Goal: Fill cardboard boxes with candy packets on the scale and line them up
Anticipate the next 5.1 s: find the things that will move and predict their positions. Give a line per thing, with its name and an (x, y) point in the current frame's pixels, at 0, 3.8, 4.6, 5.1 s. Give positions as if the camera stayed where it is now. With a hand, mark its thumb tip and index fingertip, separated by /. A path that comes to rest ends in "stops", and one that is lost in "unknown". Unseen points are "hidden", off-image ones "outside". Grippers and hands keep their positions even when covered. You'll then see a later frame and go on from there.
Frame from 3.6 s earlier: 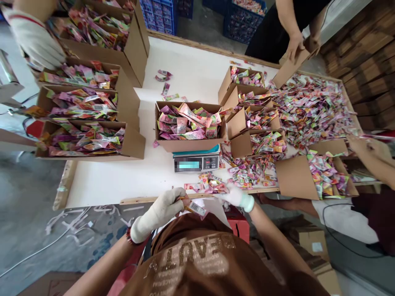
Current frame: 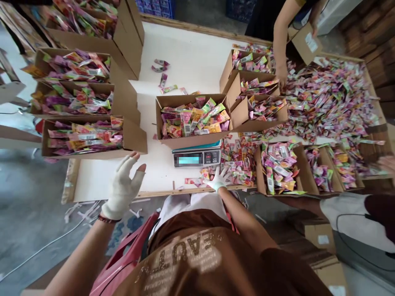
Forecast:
handful of candy packets: hidden (209, 100) (199, 103) (201, 94)
left hand: (146, 167)/(142, 157) (137, 175)/(140, 177) unknown
right hand: (205, 178)/(219, 166) (215, 95)/(208, 95) (196, 110)/(197, 89) (189, 93)/(199, 95)

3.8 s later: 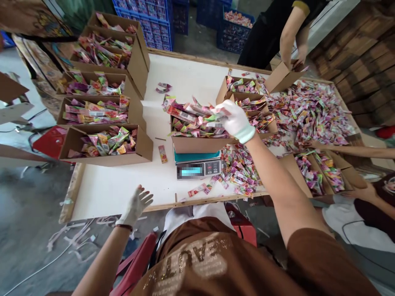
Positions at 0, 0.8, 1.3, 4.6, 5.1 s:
cardboard box of candy packets: (200, 130) (200, 130) (200, 130) (94, 163) (92, 140)
cardboard box of candy packets: (257, 125) (257, 125) (257, 125) (204, 133) (204, 133)
handful of candy packets: (213, 118) (204, 120) (207, 113) hidden hidden
right hand: (218, 114)/(212, 113) (202, 126)/(203, 109) (197, 112)/(204, 114) (205, 150)/(207, 150) (241, 150)/(248, 141)

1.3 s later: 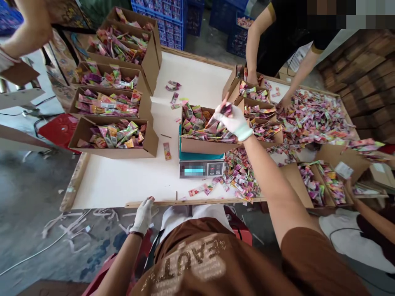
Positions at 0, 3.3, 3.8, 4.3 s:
cardboard box of candy packets: (207, 130) (101, 152) (101, 130) (101, 130)
cardboard box of candy packets: (264, 132) (212, 133) stops
left hand: (155, 197)/(155, 197) (113, 157)/(119, 159) (103, 139)/(112, 149) (156, 194)/(156, 198)
right hand: (211, 112)/(217, 114) (213, 150)/(214, 150) (247, 153)/(254, 144) (241, 168)/(243, 165)

